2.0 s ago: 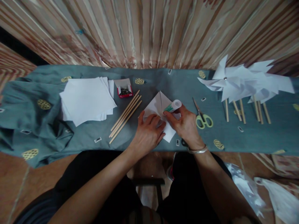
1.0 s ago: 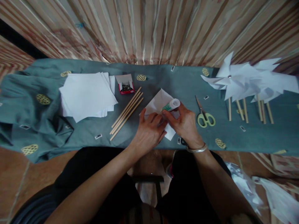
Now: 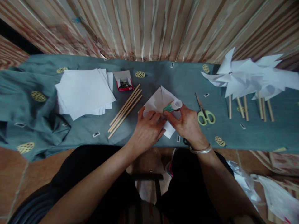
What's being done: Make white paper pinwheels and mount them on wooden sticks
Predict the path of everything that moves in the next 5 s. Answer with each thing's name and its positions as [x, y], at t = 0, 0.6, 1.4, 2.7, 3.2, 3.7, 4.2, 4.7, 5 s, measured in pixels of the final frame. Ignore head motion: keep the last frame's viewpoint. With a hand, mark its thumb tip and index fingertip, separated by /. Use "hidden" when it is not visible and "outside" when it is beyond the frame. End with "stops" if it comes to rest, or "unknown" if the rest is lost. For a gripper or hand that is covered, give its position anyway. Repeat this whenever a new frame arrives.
white paper square with diagonal slits (pinwheel head): [162, 108] [162, 109] [162, 109] [167, 113] [157, 115] stops
green and white glue stick: [172, 107] [174, 105] [172, 103] [217, 98] [185, 108] [156, 109] [152, 115] [147, 117] [142, 120]
white glue stick cap: hidden hidden hidden hidden [137, 118] [129, 114] [132, 117] [132, 119] [128, 123]
left hand: [164, 129]/[166, 121] [164, 129]/[166, 120] [164, 129]/[165, 121] [157, 127]/[159, 111] [138, 122]/[141, 114] [135, 122]/[134, 109] [137, 126]/[136, 111] [137, 127]/[137, 114] [132, 129]/[133, 118]
right hand: [166, 112]/[168, 109] [167, 111]/[170, 108] [166, 108]/[169, 107] [216, 96]/[213, 97] [190, 104]/[182, 106] [159, 112]/[159, 107] [154, 119]/[157, 110] [145, 121]/[149, 116] [140, 122]/[143, 119]

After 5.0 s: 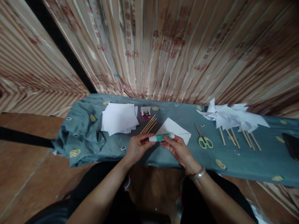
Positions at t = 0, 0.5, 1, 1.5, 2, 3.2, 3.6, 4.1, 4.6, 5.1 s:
green and white glue stick: [162, 138] [155, 137] [148, 135] [133, 131] stops
white glue stick cap: [153, 139] [146, 139] [139, 137] [126, 134] stops
left hand: [156, 143]/[155, 136] [150, 142]/[150, 137] [141, 140]/[142, 134] [126, 136]/[129, 131] [149, 142]/[152, 141] [172, 145]/[172, 145] [173, 144]/[173, 142] stops
right hand: [163, 137]/[163, 137] [157, 136]/[157, 137] [151, 132]/[150, 134] [161, 125]/[161, 124] [187, 128]/[184, 127] [182, 144]/[179, 141] [178, 141]/[177, 142] [177, 140]/[176, 141] stops

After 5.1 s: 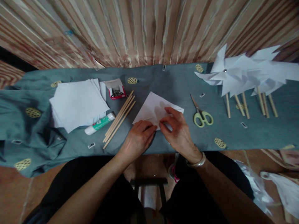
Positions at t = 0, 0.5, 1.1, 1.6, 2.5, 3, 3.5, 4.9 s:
white paper square with diagonal slits (pinwheel head): [158, 114] [157, 115] [156, 115] [155, 116] [160, 126] [160, 124] [162, 128] [158, 125]
left hand: [155, 132]/[157, 128] [155, 132]/[157, 128] [154, 132]/[157, 129] [154, 131]/[156, 129] [143, 130]/[150, 124] [158, 143]/[158, 141] [147, 146]/[151, 143] [154, 146]/[160, 140]
right hand: [162, 123]/[159, 123] [163, 122]/[156, 119] [161, 124]/[153, 120] [169, 120]/[160, 113] [184, 130]/[178, 125] [179, 132]/[171, 126] [171, 148]/[165, 140] [163, 128]/[160, 128]

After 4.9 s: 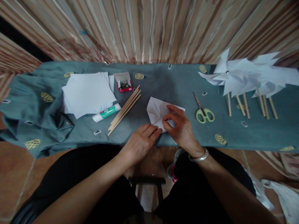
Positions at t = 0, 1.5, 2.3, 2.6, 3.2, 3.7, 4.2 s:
left hand: [156, 137]/[162, 131] [156, 137]/[161, 133] [150, 131]/[157, 127] [140, 120]/[150, 117] [162, 139]/[165, 137] [154, 140]/[157, 137] [153, 140]/[159, 135]
right hand: [165, 121]/[163, 121] [167, 129]/[157, 124] [184, 114]/[178, 107] [185, 125]/[182, 126] [186, 127]/[176, 122] [172, 141]/[167, 138] [166, 128]/[164, 129]

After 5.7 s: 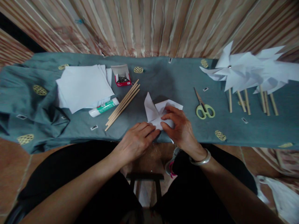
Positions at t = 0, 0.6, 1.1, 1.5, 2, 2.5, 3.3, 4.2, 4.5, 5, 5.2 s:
left hand: [153, 137]/[159, 132] [154, 136]/[159, 132] [153, 135]/[158, 131] [152, 134]/[158, 130] [146, 122]/[151, 118] [158, 136]/[159, 134] [155, 135]/[154, 136] [154, 136]/[154, 136] [155, 136]/[158, 132] stops
right hand: [162, 122]/[160, 121] [165, 125]/[157, 121] [165, 127]/[155, 120] [180, 111]/[172, 100] [182, 123]/[180, 114] [185, 127]/[181, 120] [171, 136]/[167, 134] [169, 130]/[168, 129] [165, 125]/[164, 126] [164, 123]/[163, 126] [164, 122]/[163, 125]

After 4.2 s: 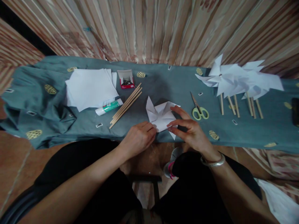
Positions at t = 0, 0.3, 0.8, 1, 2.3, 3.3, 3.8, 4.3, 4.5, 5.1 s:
left hand: [155, 133]/[155, 134] [156, 134]/[158, 131] [157, 134]/[159, 132] [156, 134]/[159, 132] [157, 135]/[159, 133] [156, 134]/[159, 132] [156, 134]/[158, 133] [146, 119]/[149, 116] [144, 112]/[149, 110] [145, 111]/[150, 109]
right hand: [169, 128]/[167, 127] [165, 124]/[163, 125] [164, 122]/[163, 125] [164, 122]/[163, 124] [164, 123]/[161, 125] [162, 122]/[161, 123] [163, 123]/[158, 121] stops

